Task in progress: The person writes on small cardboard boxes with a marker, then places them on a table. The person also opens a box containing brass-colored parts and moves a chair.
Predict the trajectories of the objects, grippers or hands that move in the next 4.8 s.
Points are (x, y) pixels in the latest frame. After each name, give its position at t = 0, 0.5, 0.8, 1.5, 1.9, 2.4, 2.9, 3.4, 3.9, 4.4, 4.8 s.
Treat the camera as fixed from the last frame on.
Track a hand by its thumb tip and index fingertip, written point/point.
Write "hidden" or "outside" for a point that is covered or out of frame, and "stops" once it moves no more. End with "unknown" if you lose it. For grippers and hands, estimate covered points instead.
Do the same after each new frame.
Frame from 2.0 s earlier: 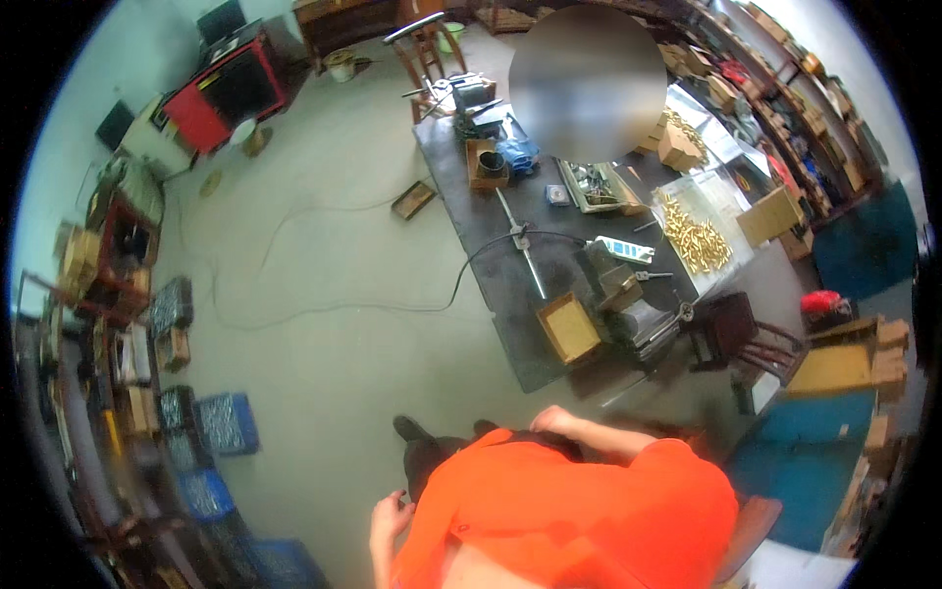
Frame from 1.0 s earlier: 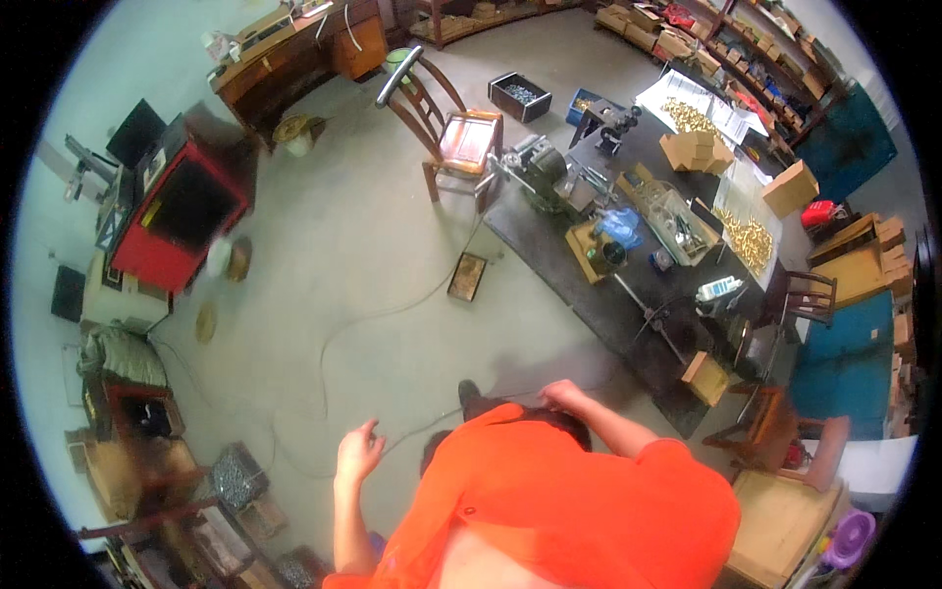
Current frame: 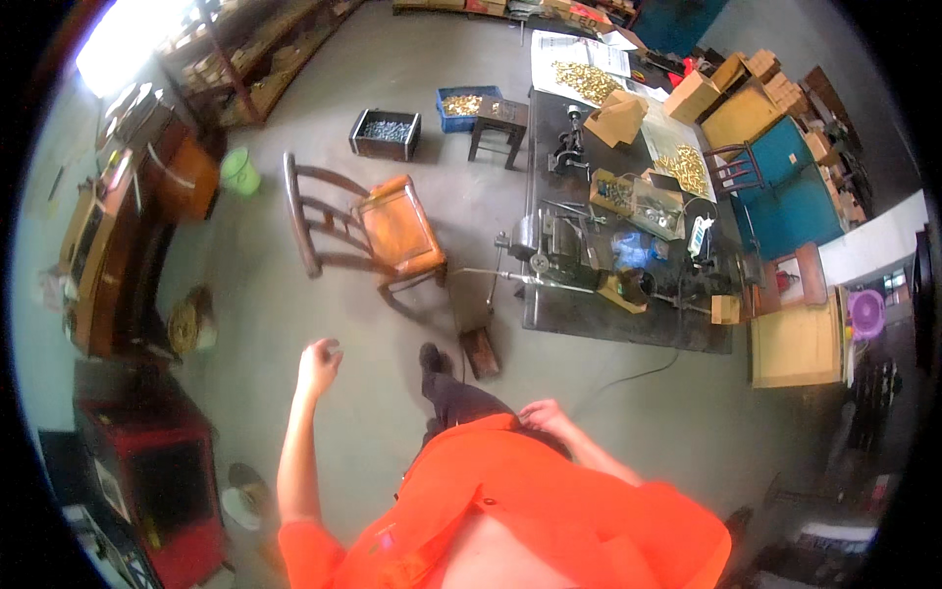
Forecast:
wooden chair with orange seat: (375, 230) (375, 230) (369, 222) (403, 189) (451, 165) (440, 168) (444, 155) (444, 155) (444, 155) hidden hidden
left hand: (338, 357)/(336, 346) (293, 259)/(283, 261) (308, 223)/(305, 227) (375, 173)/(377, 172) (450, 132)/(450, 132) (400, 156)/(397, 158) (272, 281)/(274, 282) (199, 268)/(198, 270) (131, 172)/(132, 174) (109, 121)/(109, 109) (115, 112)/(121, 97)
right hand: (526, 418)/(520, 416) (493, 357)/(488, 355) (479, 343)/(476, 338) (470, 320)/(468, 317) (458, 358)/(456, 354) (461, 326)/(461, 323) (414, 194)/(408, 193) (306, 212)/(306, 217) (263, 145)/(262, 147) (159, 79)/(154, 82) (134, 84)/(133, 87)

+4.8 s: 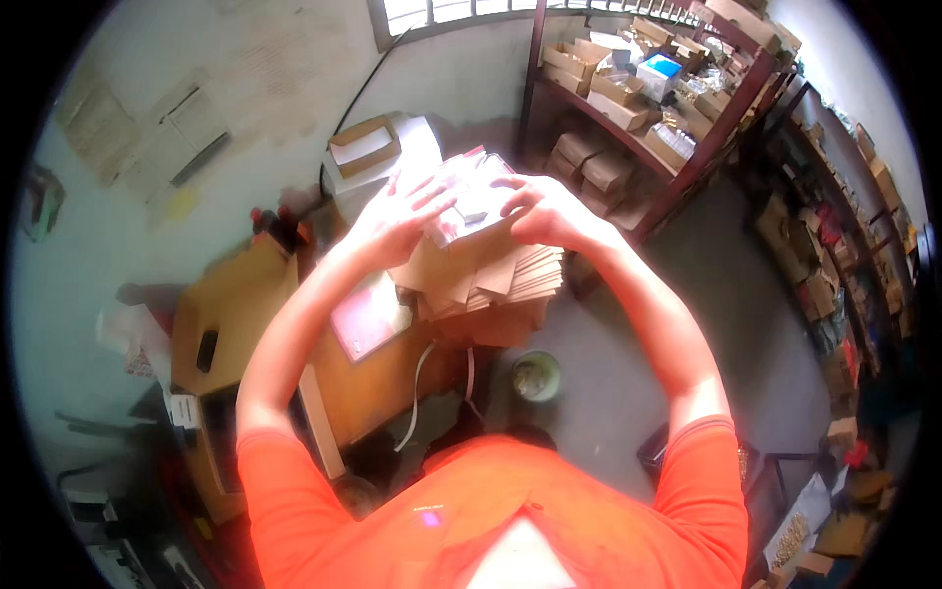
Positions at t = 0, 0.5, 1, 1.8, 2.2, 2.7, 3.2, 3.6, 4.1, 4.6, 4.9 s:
small blue box with a metal disc: (471, 208) (461, 209) (479, 190) (487, 180) (492, 154) (490, 164) (465, 183) (466, 189) (472, 209) hidden hidden
left hand: (415, 226)/(454, 195) (417, 244)/(437, 222) (426, 234)/(437, 220) (420, 232)/(435, 214) (419, 225)/(436, 208) (420, 225)/(435, 209) (420, 235)/(440, 218) (410, 228)/(433, 201) (422, 366)/(444, 334) (601, 527)/(630, 516) (655, 580)/(668, 576)
right hand: (521, 226)/(509, 223) (502, 231)/(483, 230) (516, 230)/(491, 213) (524, 220)/(495, 205) (554, 179)/(514, 165) (537, 207)/(505, 182) (498, 221)/(475, 212) (497, 228)/(475, 215) (568, 392)/(557, 372) (566, 545)/(569, 531) outside

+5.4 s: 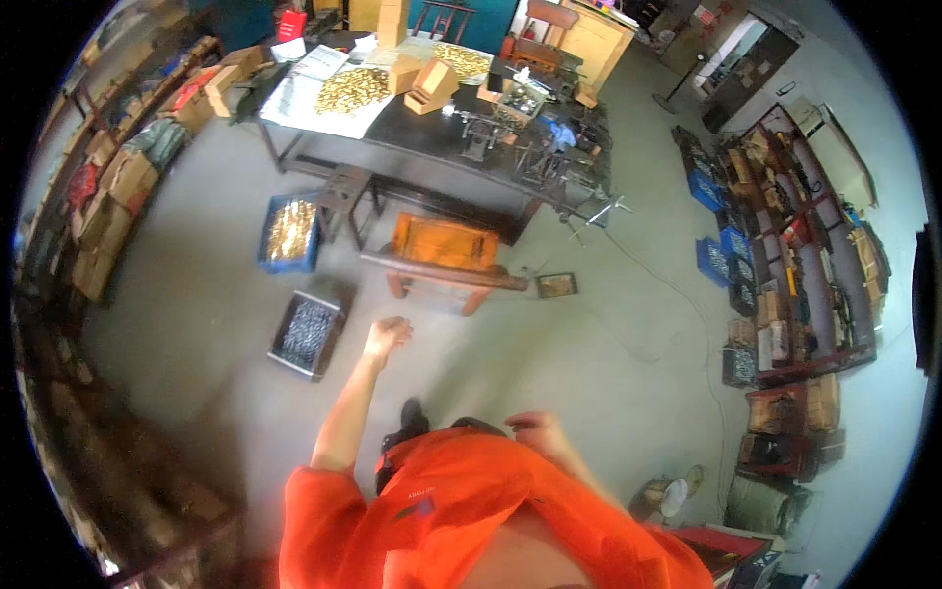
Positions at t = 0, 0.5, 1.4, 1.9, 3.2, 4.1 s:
wooden chair with orange seat: (442, 256) (431, 272) (400, 293) (394, 283) hidden hidden
left hand: (406, 323)/(408, 322) (405, 272)/(405, 273) (341, 314)/(341, 316) (312, 284)/(312, 286) (401, 139)/(405, 135) (412, 136)/(414, 135)
right hand: (520, 435)/(510, 425) (585, 355)/(577, 349) (623, 290)/(614, 287) (597, 252)/(588, 250) (475, 238)/(470, 237) (454, 235)/(453, 233)

